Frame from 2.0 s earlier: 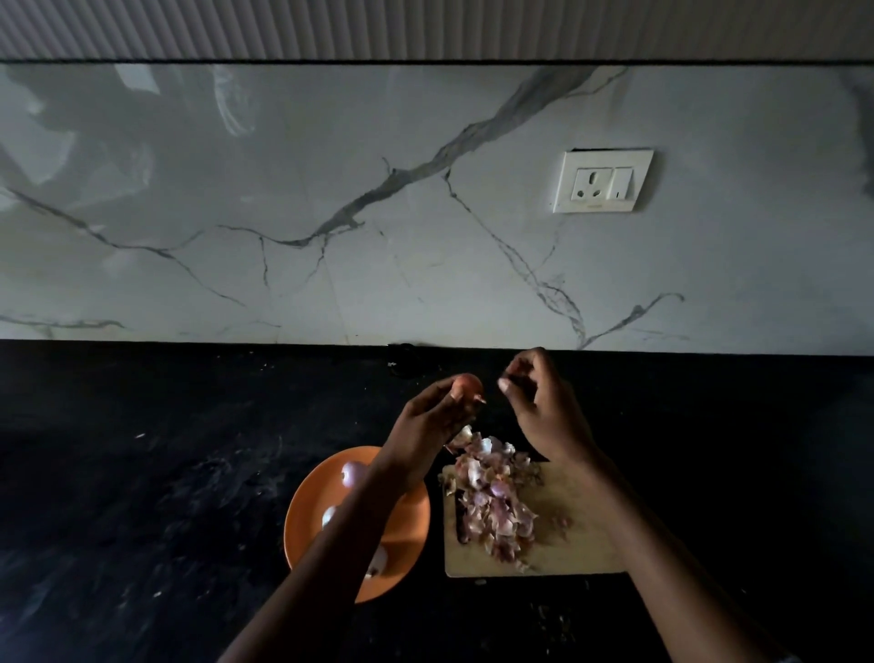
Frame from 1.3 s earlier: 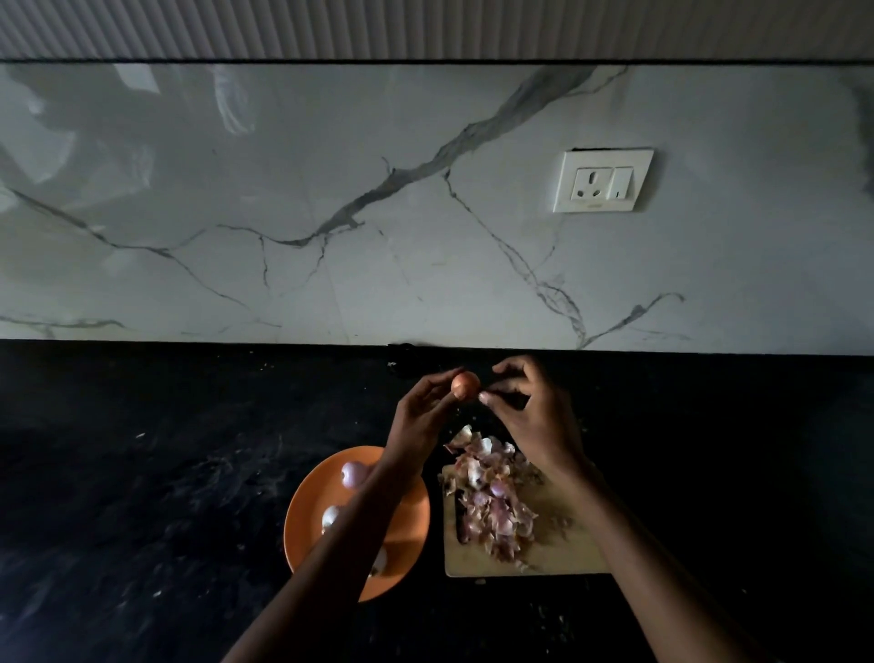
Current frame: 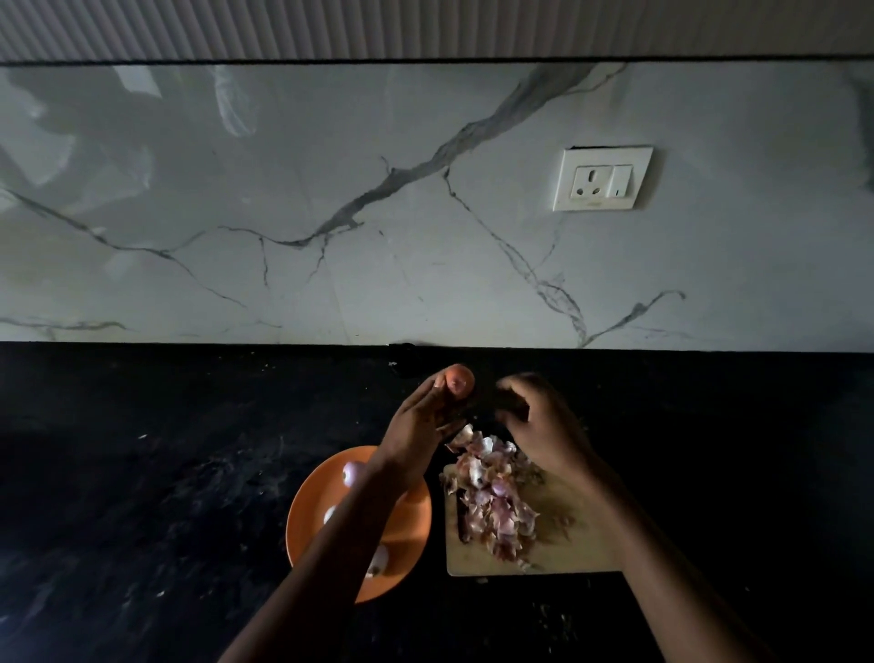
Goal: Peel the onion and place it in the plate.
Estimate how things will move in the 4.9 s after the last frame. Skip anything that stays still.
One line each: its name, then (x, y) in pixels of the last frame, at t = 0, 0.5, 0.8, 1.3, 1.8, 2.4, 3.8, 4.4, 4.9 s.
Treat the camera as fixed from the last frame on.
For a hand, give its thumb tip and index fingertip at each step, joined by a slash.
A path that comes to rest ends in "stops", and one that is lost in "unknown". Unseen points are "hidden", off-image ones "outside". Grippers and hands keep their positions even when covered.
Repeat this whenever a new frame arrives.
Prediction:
small red onion: (459, 380) (484, 379) (495, 379) (490, 389) (493, 388) (495, 382) (511, 411) (506, 415) (494, 419)
left hand: (444, 384)/(463, 372) (471, 387)/(483, 384) (472, 387)/(477, 373) (478, 393)/(476, 385) (478, 400)/(475, 388) (480, 391)/(473, 392) (481, 435)/(476, 457) (499, 413)/(497, 404) (485, 425)/(480, 414)
right hand: (495, 411)/(491, 388) (476, 398)/(490, 364) (494, 401)/(494, 357) (492, 409)/(484, 367) (497, 407)/(488, 368) (502, 403)/(498, 368) (505, 429)/(516, 398) (504, 437)/(506, 402) (488, 443)/(496, 409)

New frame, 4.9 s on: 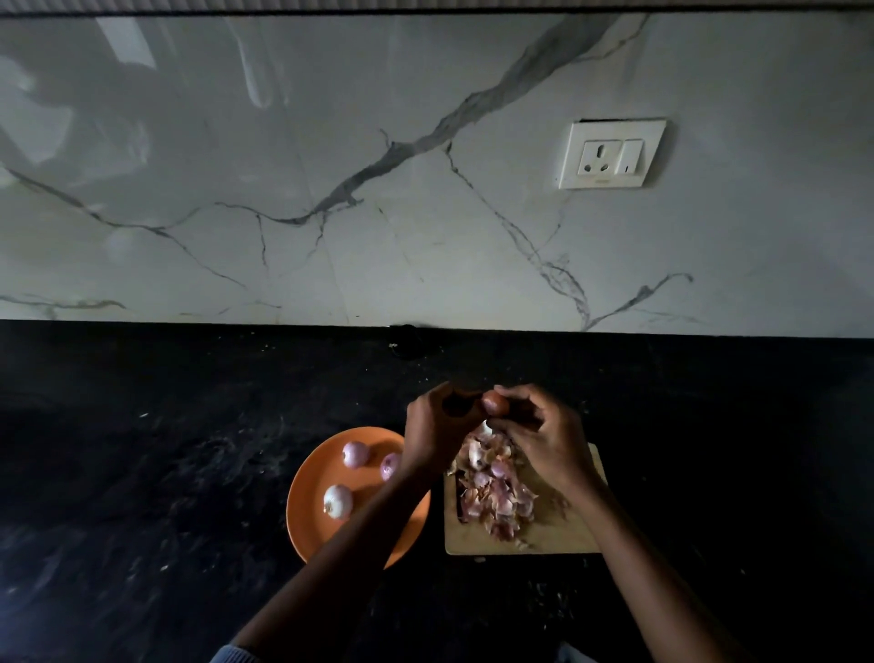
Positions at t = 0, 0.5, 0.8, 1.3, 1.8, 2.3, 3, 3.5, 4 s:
small red onion: (494, 402) (503, 382) (500, 390) (494, 395) (491, 388) (496, 393) (495, 388) (499, 383) (504, 379)
left hand: (485, 408)/(480, 397) (476, 387)/(479, 380) (499, 391)/(494, 380) (486, 395)/(482, 389) (491, 392)/(488, 381) (493, 402)/(487, 381) (487, 392)/(486, 385) (472, 380)/(478, 385) (499, 386)/(495, 379)
right hand: (488, 426)/(496, 392) (499, 402)/(509, 369) (505, 413)/(510, 385) (496, 414)/(507, 392) (503, 405)/(502, 381) (505, 403)/(503, 385) (505, 394)/(506, 380) (512, 389)/(513, 375) (514, 389)/(512, 369)

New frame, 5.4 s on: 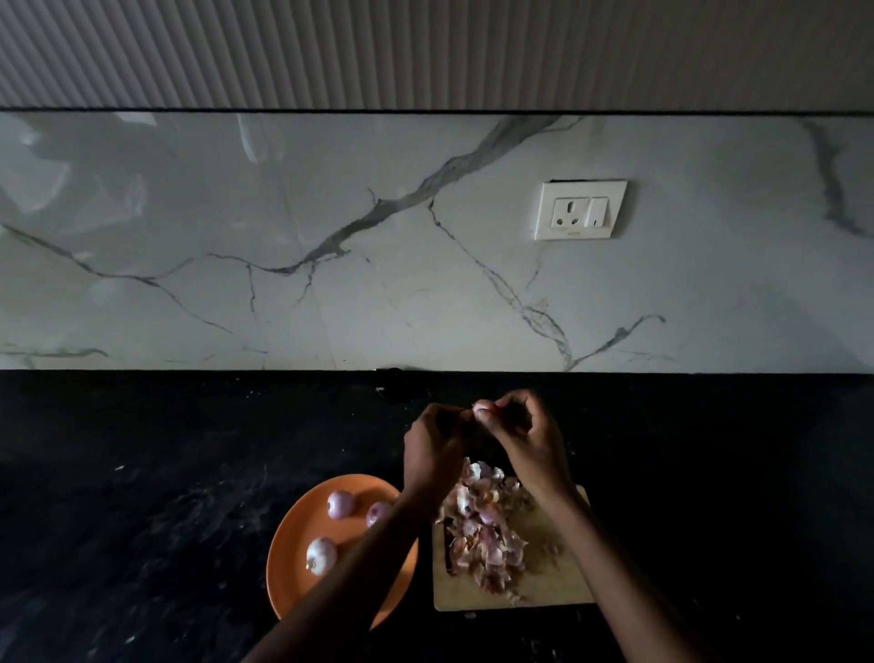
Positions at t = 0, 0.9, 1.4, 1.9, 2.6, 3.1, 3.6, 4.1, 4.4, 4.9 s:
small red onion: (483, 411) (497, 426) (490, 437) (487, 417) (491, 413) (488, 413) (485, 416) (493, 403) (489, 411) (483, 419)
left hand: (474, 416)/(466, 418) (483, 434)/(486, 418) (491, 440)/(483, 430) (477, 419)/(476, 415) (481, 413)/(477, 417) (486, 418)/(474, 419) (489, 428)/(472, 416) (484, 417)/(473, 402) (483, 420)/(472, 409) (477, 433)/(456, 423)
right hand: (479, 410)/(495, 406) (499, 424)/(497, 414) (488, 434)/(485, 424) (495, 409)/(492, 401) (497, 408)/(496, 402) (494, 407)/(494, 402) (490, 412)/(490, 407) (505, 407)/(500, 391) (494, 413)/(494, 401) (483, 417)/(486, 408)

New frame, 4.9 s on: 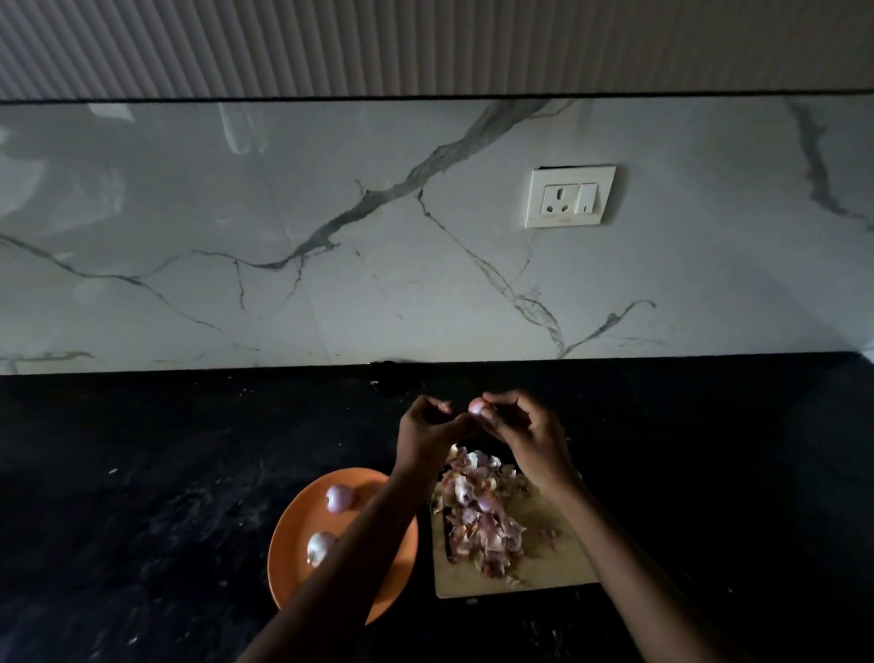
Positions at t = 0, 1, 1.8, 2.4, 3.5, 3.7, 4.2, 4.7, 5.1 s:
small red onion: (479, 409) (494, 400) (479, 411) (475, 419) (477, 432) (473, 432) (473, 427) (472, 437) (473, 428)
left hand: (473, 423)/(452, 413) (461, 417)/(440, 411) (478, 415)/(468, 412) (465, 421)/(455, 416) (470, 443)/(463, 425) (461, 440)/(458, 423) (464, 430)/(462, 411) (459, 444)/(456, 427) (456, 421)/(453, 416)
right hand: (479, 406)/(482, 397) (507, 402)/(501, 389) (491, 417)/(484, 401) (480, 421)/(478, 406) (473, 436)/(475, 420) (469, 438)/(470, 421) (478, 430)/(476, 416) (469, 442)/(470, 424) (477, 434)/(475, 414)

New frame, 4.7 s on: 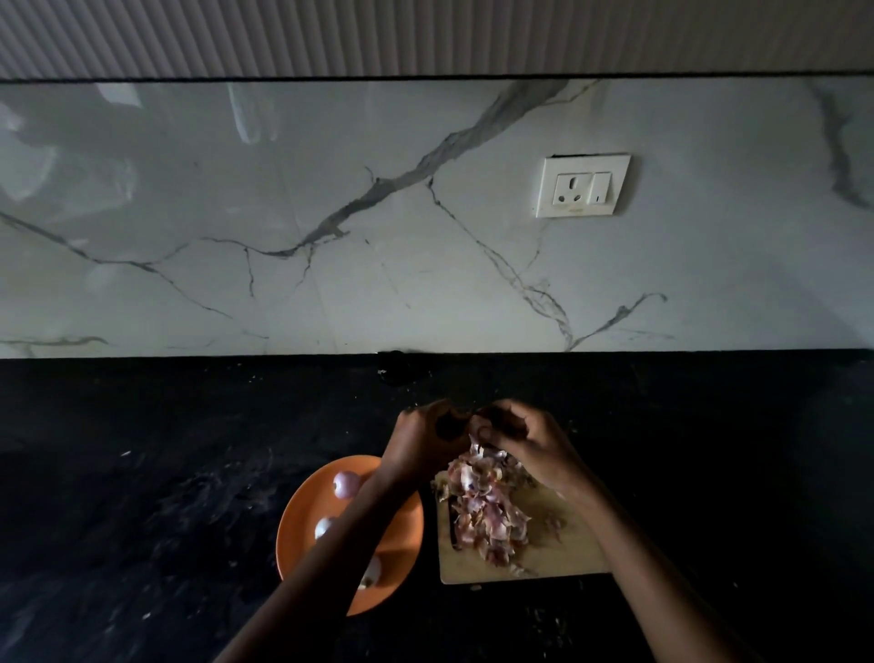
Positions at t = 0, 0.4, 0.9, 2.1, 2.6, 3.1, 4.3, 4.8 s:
small red onion: (479, 427) (480, 417) (485, 407) (484, 419) (481, 408) (479, 412) (501, 404) (492, 408)
left hand: (466, 434)/(463, 417) (463, 411)/(461, 406) (481, 406)/(482, 401) (481, 423)/(473, 412) (469, 405)/(472, 397) (466, 400)/(464, 408) (491, 412)/(485, 393) (490, 412)/(482, 400)
right hand: (476, 431)/(477, 414) (484, 423)/(482, 403) (494, 413)/(491, 394) (492, 413)/(494, 417) (483, 410)/(483, 401) (474, 423)/(478, 402) (500, 409)/(500, 398) (489, 408)/(490, 402)

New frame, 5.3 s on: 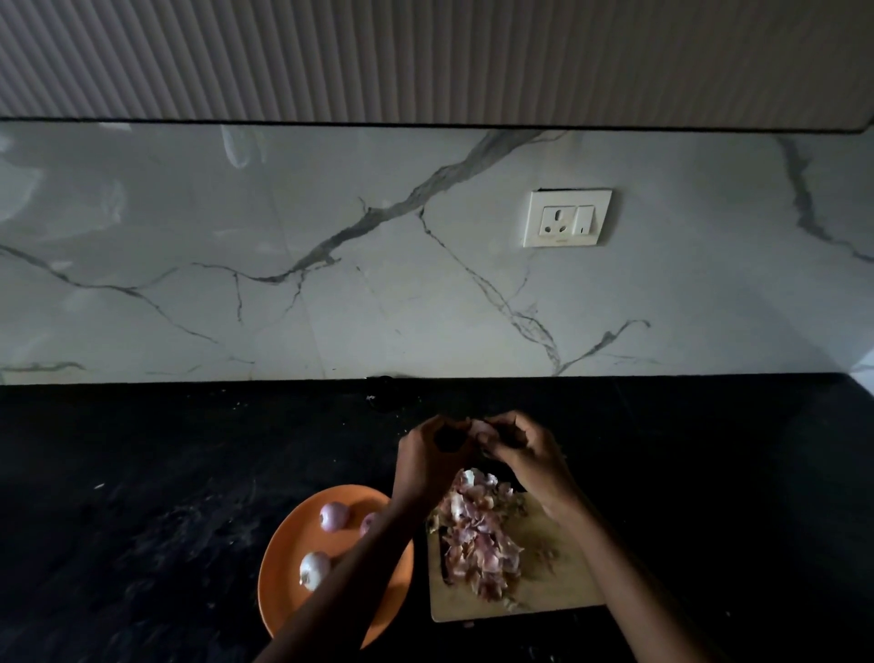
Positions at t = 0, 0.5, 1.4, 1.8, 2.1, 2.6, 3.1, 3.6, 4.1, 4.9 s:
small red onion: (482, 433) (476, 431) (478, 432) (475, 446) (472, 448) (472, 449) (469, 454) (477, 427) (481, 426) (478, 437)
left hand: (477, 445)/(468, 426) (473, 438)/(454, 417) (470, 438)/(465, 423) (468, 445)/(461, 433) (459, 452)/(452, 439) (452, 450)/(458, 433) (454, 450)/(451, 441) (434, 435)/(435, 436) (475, 433)/(473, 426) (478, 440)/(468, 437)
right hand: (478, 438)/(482, 425) (473, 437)/(479, 424) (476, 435)/(474, 422) (471, 449)/(470, 433) (468, 459)/(467, 436) (474, 459)/(470, 436) (468, 468)/(479, 432) (483, 437)/(480, 412) (486, 432)/(482, 414) (478, 442)/(479, 428)

